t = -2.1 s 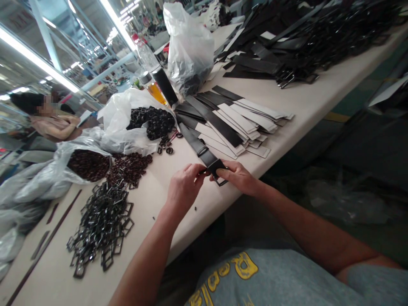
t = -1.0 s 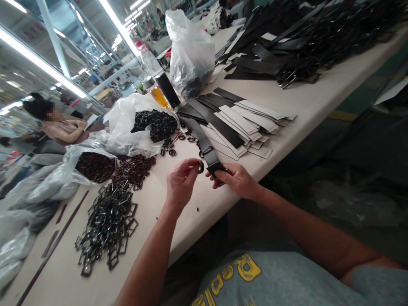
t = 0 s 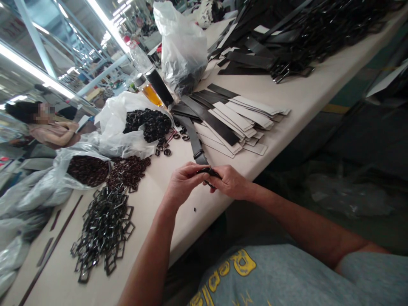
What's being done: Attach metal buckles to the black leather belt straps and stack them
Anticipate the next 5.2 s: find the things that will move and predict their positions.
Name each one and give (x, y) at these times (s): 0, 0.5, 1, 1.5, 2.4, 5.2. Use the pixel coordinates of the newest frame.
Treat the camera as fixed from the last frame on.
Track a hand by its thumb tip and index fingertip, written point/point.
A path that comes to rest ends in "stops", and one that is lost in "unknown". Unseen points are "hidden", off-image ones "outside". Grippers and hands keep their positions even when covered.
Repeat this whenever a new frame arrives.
black leather strap with buckle: (197, 150) (203, 150) (201, 145) (184, 149) (185, 159) (280, 60)
left hand: (210, 175)/(210, 168) (211, 175)/(215, 174) (190, 151)/(197, 155) (198, 155)/(206, 154) (204, 168)/(209, 168) unknown
right hand: (203, 179)/(204, 183) (210, 174)/(210, 180) (214, 167)/(212, 176) (207, 171)/(211, 179) (204, 180)/(201, 180) (253, 82)/(251, 86)

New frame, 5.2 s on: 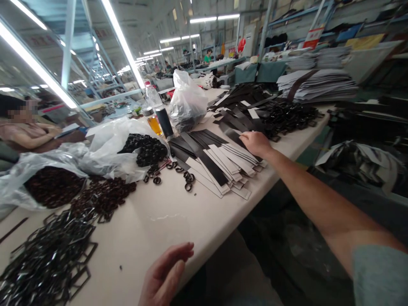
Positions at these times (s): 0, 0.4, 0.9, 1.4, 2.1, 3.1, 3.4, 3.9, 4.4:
black leather strap: (238, 139) (196, 202) (191, 230) (192, 235) (197, 231) (211, 211) (218, 211) (218, 201) (217, 200)
right hand: (240, 138)/(238, 139) (221, 210)/(205, 201) (233, 224)/(223, 215) (192, 243)/(186, 228) (194, 233)/(194, 235) (212, 211)/(212, 211) (210, 209)/(211, 210) (215, 203)/(216, 201) (215, 202)/(216, 200)

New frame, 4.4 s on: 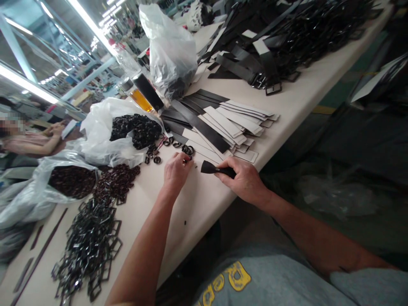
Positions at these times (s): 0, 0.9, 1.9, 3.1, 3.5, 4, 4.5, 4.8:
black leather strap: (219, 170) (202, 186) (198, 228) (193, 230) stops
small black keeper loop: (186, 159) (186, 184) hidden hidden hidden hidden hidden hidden
left hand: (190, 161)/(189, 161) (188, 183)/(187, 180) (199, 235)/(203, 212) (115, 252)/(115, 242) (116, 251)/(114, 244) (114, 254)/(114, 250) (114, 253)/(110, 255) (116, 247)/(117, 251)
right hand: (217, 172)/(218, 170) (204, 188)/(206, 190) (201, 238)/(192, 231) (191, 240)/(204, 247) (192, 241)/(204, 248) (194, 242)/(206, 248) (194, 241)/(207, 248) (193, 239)/(204, 246)

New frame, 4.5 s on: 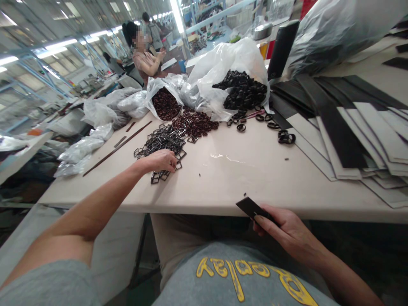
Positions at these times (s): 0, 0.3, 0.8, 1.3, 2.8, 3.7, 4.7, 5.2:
black leather strap: (255, 211) (255, 209) (252, 207) (239, 204) (246, 192) (267, 208) (307, 223) (332, 180)
rectangular metal buckle: (178, 165) (179, 164) (196, 167) (232, 189) (251, 201) (253, 207) (290, 205) (313, 203)
small black keeper loop: hidden hidden hidden hidden hidden hidden (307, 230) (341, 168)
left hand: (175, 170)/(172, 170) (178, 168)/(176, 170) (192, 167)/(193, 165) (226, 183)/(227, 184) (243, 191)/(229, 166) (250, 205)/(246, 183) (290, 225)/(287, 237) (321, 214)/(311, 212)
right hand: (255, 214)/(256, 228) (253, 213)/(254, 225) (253, 213)/(249, 219) (242, 210)/(240, 218) (251, 206)/(249, 213) (257, 209)/(260, 220) (337, 206)/(327, 211) (301, 206)/(287, 184)

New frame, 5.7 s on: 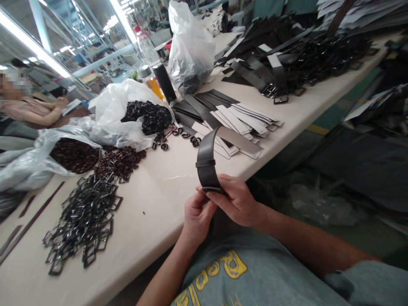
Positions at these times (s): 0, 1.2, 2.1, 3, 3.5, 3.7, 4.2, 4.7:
black leather strap: (207, 151) (201, 142) (204, 141) (209, 141) (209, 140) (209, 141) (210, 137) (211, 138)
rectangular metal buckle: (213, 190) (218, 177) stops
small black keeper loop: (205, 163) (208, 148) (210, 147) (212, 145) stops
left hand: (217, 197)/(218, 197) (110, 231)/(109, 227) (107, 225)/(108, 230) (153, 163)/(155, 163) (197, 144)/(198, 140) (198, 145)/(198, 141) (192, 141)/(188, 135) (188, 140)/(183, 140)
right hand: (210, 191)/(204, 192) (209, 164)/(215, 167) (211, 163)/(214, 168) (215, 163)/(212, 170) stops

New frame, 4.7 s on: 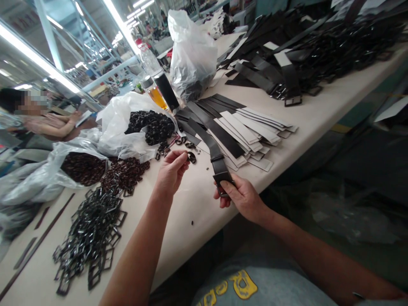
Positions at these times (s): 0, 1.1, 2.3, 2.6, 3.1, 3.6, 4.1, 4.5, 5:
black leather strap: (215, 151) (210, 153) (218, 154) (217, 153) (214, 155) (213, 158) (212, 159) (200, 171) (182, 169)
rectangular metal buckle: (224, 194) (222, 198) hidden hidden hidden hidden (227, 202) (226, 202) (224, 203)
small black keeper loop: (217, 158) (212, 162) (217, 159) (216, 160) (215, 162) (213, 164) (214, 165) (202, 175) hidden
small black keeper loop: (192, 157) (221, 180) (221, 180) (227, 178) (228, 182) (224, 186) (226, 187) hidden hidden
left hand: (189, 154)/(185, 154) (219, 181)/(218, 175) (214, 180)/(212, 175) (220, 178)/(216, 172) (222, 183)/(222, 179) (218, 188)/(217, 186) (216, 187)/(218, 191) (202, 164)/(211, 166) (215, 184)/(222, 181)
right hand: (220, 180)/(219, 187) (215, 187)/(216, 193) (215, 185)/(216, 189) (216, 184)/(216, 189) (215, 186)/(216, 191) (215, 193)/(217, 194) (222, 187)/(219, 194) (216, 192)/(219, 203) (214, 193)/(213, 199)

